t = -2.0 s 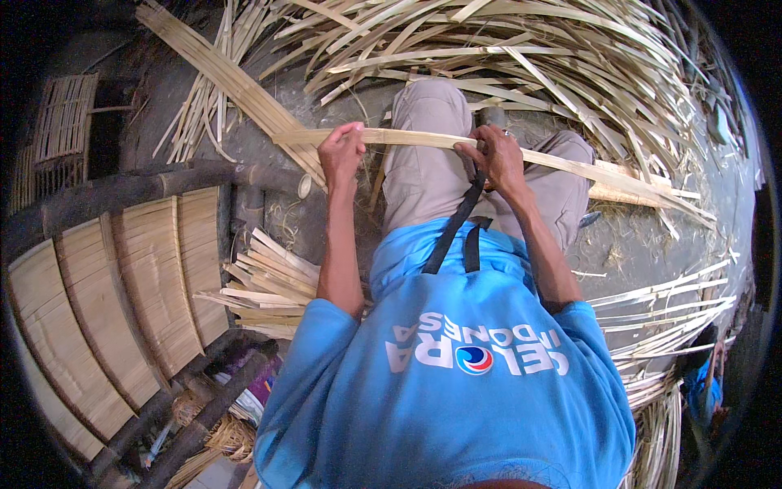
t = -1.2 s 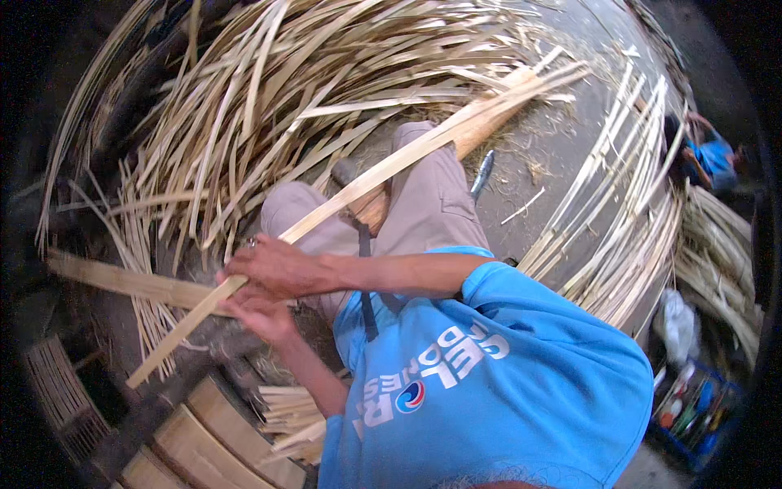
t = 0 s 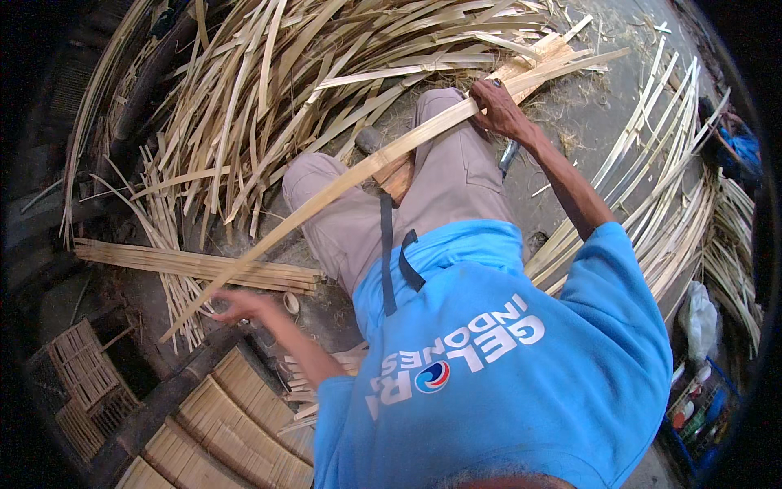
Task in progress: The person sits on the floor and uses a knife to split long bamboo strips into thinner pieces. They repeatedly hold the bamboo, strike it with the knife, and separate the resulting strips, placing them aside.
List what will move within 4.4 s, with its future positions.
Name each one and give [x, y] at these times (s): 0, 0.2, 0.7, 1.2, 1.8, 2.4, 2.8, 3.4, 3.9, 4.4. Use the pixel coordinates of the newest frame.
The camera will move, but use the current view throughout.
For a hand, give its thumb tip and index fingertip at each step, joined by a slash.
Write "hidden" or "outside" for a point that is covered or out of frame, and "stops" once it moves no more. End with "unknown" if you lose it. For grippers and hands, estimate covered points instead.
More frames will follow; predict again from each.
knife with black handle: [507, 159] [507, 159] [507, 159] [502, 156] [557, 187] [481, 148] [491, 151] [558, 155] [536, 165] [546, 145]
long thin bamboo strip: [367, 169] [388, 155] [429, 161] [416, 186] [423, 184] [429, 190] [428, 187] [422, 191] [434, 196] [429, 176]
long thin bamboo strip: hidden [378, 150] [438, 150] [431, 160] [426, 162] [426, 162] [426, 162] [426, 162] [426, 162] [438, 145]
left hand: [212, 288]/[215, 304] [315, 214]/[293, 203] [408, 178]/[399, 189] [410, 173]/[404, 182] [425, 193]/[412, 190] [458, 177]/[443, 178] [459, 173]/[443, 174] [454, 180]/[445, 184] [463, 177]/[465, 181] [437, 176]/[439, 158]
right hand: [474, 107]/[475, 94] [477, 96]/[475, 82] [532, 102]/[559, 85] [481, 165]/[507, 160] [549, 178]/[552, 178] [487, 189]/[495, 184] [502, 169]/[508, 167] [545, 142]/[546, 151] [521, 163]/[525, 165] [522, 158]/[526, 157]

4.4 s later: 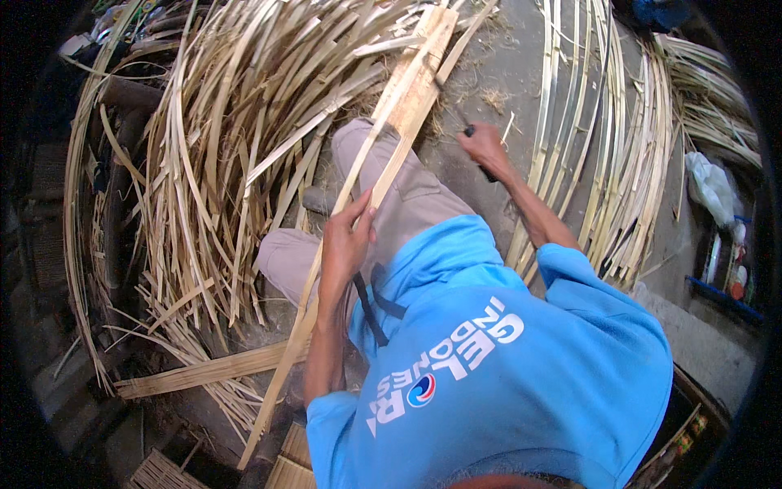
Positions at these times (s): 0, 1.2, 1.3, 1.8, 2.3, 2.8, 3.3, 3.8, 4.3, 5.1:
knife with black handle: [464, 125] [444, 115] [437, 122] [478, 125] [466, 168] [466, 168] [466, 168] [466, 168] [466, 157] [447, 85]
long thin bamboo strip: [368, 213] [344, 214] [347, 209] [351, 196] [338, 193] [344, 198] [351, 181] [367, 206] [375, 197] [381, 178]
long thin bamboo strip: [343, 196] [335, 204] [337, 199] [333, 190] [335, 186] [332, 193] [349, 182] [358, 194] [358, 191] [376, 171]
left hand: [373, 210]/[370, 191] [342, 243]/[341, 223] [342, 239]/[340, 218] [357, 221]/[350, 202] [314, 244]/[309, 225] [339, 223]/[311, 200] [336, 225]/[329, 210] [353, 211]/[350, 215] [344, 224]/[346, 223] [371, 174]/[376, 187]
right hand: [453, 145]/[459, 142] [458, 140]/[465, 138] [453, 145]/[460, 141] [465, 129]/[473, 142] [455, 83]/[437, 96] [415, 72]/[412, 73] [415, 72]/[410, 74] [427, 68]/[423, 72] [457, 173]/[474, 166] [433, 105]/[442, 104]

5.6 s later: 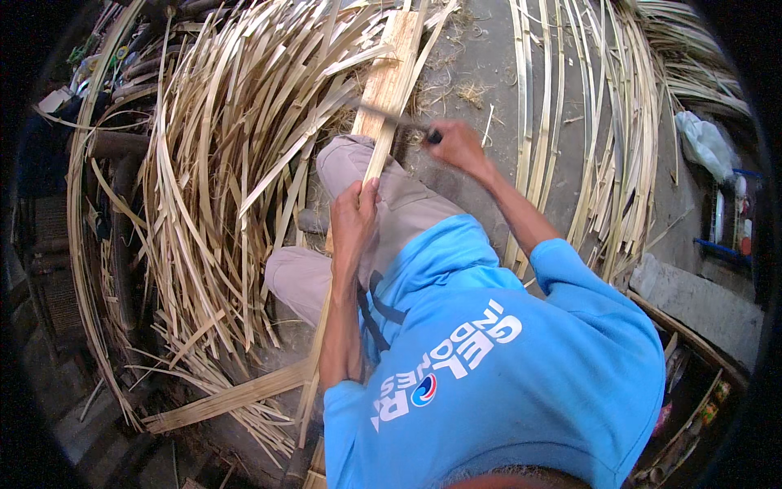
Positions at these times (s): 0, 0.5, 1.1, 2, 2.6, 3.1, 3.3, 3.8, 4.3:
knife with black handle: [409, 125] [384, 153] [439, 86] [384, 139] [423, 121] [400, 185] [398, 193] [402, 165] [413, 113]
long thin bamboo strip: [367, 189] [362, 207] stops
long thin bamboo strip: [368, 183] [363, 212] [360, 208] [354, 203] [350, 218] [349, 220] [348, 221] [350, 217] [367, 203]
left hand: [377, 180]/[374, 201] [364, 221]/[355, 229] [336, 266]/[336, 281] [358, 194]/[365, 219] [348, 218]/[360, 240] [348, 216]/[357, 235] [347, 218]/[355, 239] [347, 219]/[359, 234] [378, 195]/[384, 205]
right hand: [425, 144]/[434, 134] [422, 167]/[421, 153] [441, 72]/[414, 83] [418, 152]/[422, 140] [431, 128]/[435, 144] [414, 189]/[433, 208] [412, 188]/[430, 208] [413, 162]/[423, 182] [408, 127]/[413, 115]

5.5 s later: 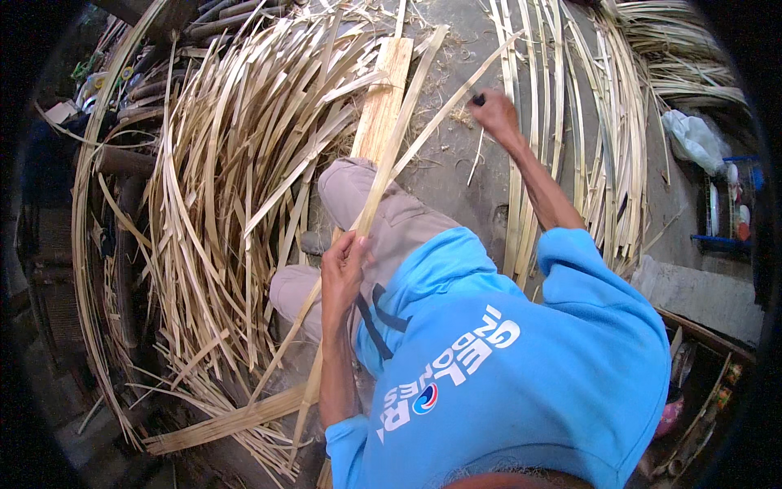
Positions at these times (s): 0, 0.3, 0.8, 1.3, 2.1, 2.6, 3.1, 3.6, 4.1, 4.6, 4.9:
knife with black handle: [474, 98] [416, 118] [459, 60] [417, 121] [440, 88] [478, 55] [431, 112] [443, 94] [426, 111] [481, 160] [476, 177]
long thin bamboo strip: [359, 230] [364, 222] [393, 217] [401, 160] [391, 177] [390, 180] [388, 179] [396, 173] [391, 179] [406, 176] [420, 162]
left hand: [364, 238]/[369, 236] [368, 228]/[375, 226] [388, 249]/[389, 248] [409, 142]/[416, 162] [394, 175]/[394, 192] [394, 180]/[399, 196] [392, 178]/[389, 167] [402, 176]/[397, 164] [391, 187]/[383, 171] [409, 174]/[405, 161] [428, 156]/[422, 144]
right hand: [468, 107]/[473, 104] [435, 129]/[442, 126] [448, 77]/[436, 71] [444, 130]/[454, 123] [446, 100]/[448, 95] [465, 64]/[470, 69] [451, 129]/[455, 125] [457, 110]/[455, 102] [456, 116]/[459, 110] [471, 164]/[481, 173] [469, 184]/[481, 184]

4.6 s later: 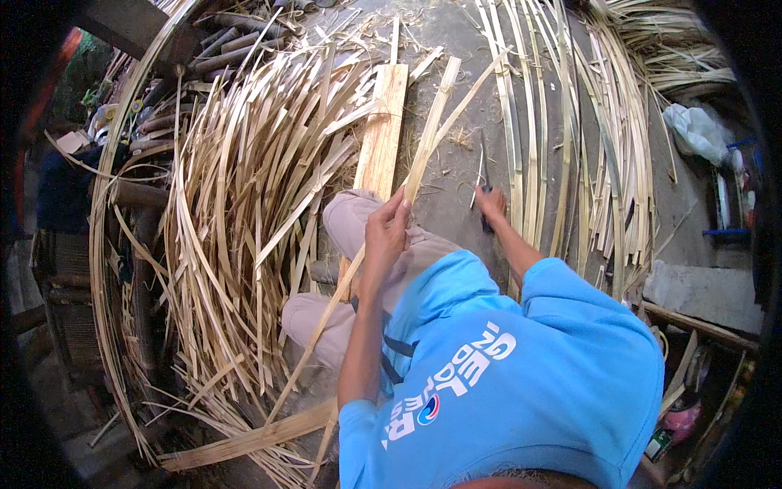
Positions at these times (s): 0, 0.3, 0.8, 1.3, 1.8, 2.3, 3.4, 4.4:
knife with black handle: [485, 181] [481, 198] [482, 227] [482, 227] [482, 227] [482, 227] [482, 227] hidden
long thin bamboo strip: [357, 263] [357, 263] [357, 263] [357, 260] [350, 278] [341, 287] [337, 293] [329, 374]
long thin bamboo strip: [404, 205] [418, 191] [393, 212] [372, 262] [366, 265] [364, 268] [359, 274] [348, 337]
left hand: [406, 204]/[403, 190] [423, 185]/[419, 173] [376, 183]/[356, 161] [373, 308]/[334, 284] [360, 299]/[347, 280] [363, 285]/[348, 269] [356, 286]/[351, 281] [342, 304]/[327, 306]
right hand: [475, 186]/[486, 194] [474, 206]/[486, 205] [408, 185]/[401, 189] [452, 148]/[445, 161] [406, 159]/[402, 163] [393, 152]/[391, 155] [379, 209]/[388, 216] [390, 176]/[397, 168]

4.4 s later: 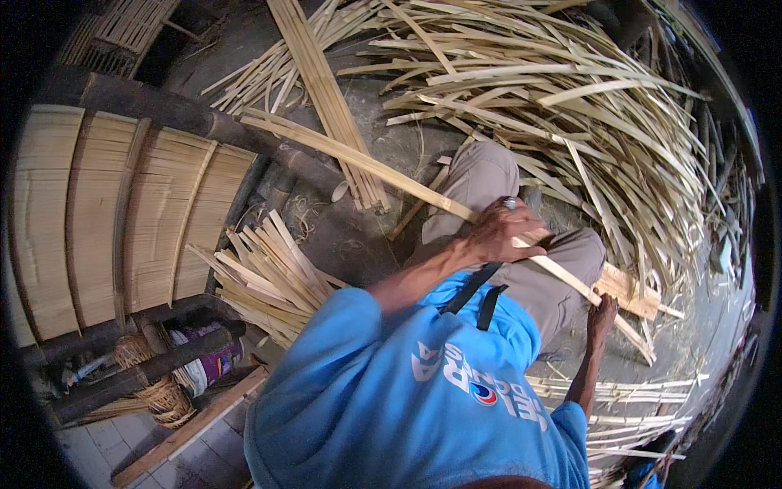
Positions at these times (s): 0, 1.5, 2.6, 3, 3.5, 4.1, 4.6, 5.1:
long thin bamboo strip: [464, 213] [409, 108] outside [277, 69] [296, 76] [292, 78] [294, 91] [268, 86]
long thin bamboo strip: [464, 213] [416, 107] outside [291, 63] [303, 72] [301, 74] [301, 87] [320, 76]
left hand: [539, 251]/[538, 230] [371, 46]/[395, 47] outside [275, 93]/[294, 89] [308, 158]/[334, 153] [342, 113]/[324, 106] [319, 119]/[318, 116] [270, 104]/[293, 108]
right hand: [596, 293]/[599, 302] [488, 264]/[512, 220] [470, 213]/[470, 182] [310, 95]/[304, 96] [331, 127]/[326, 136] [342, 124]/[340, 126] [341, 144]/[336, 150] [367, 146]/[369, 144]

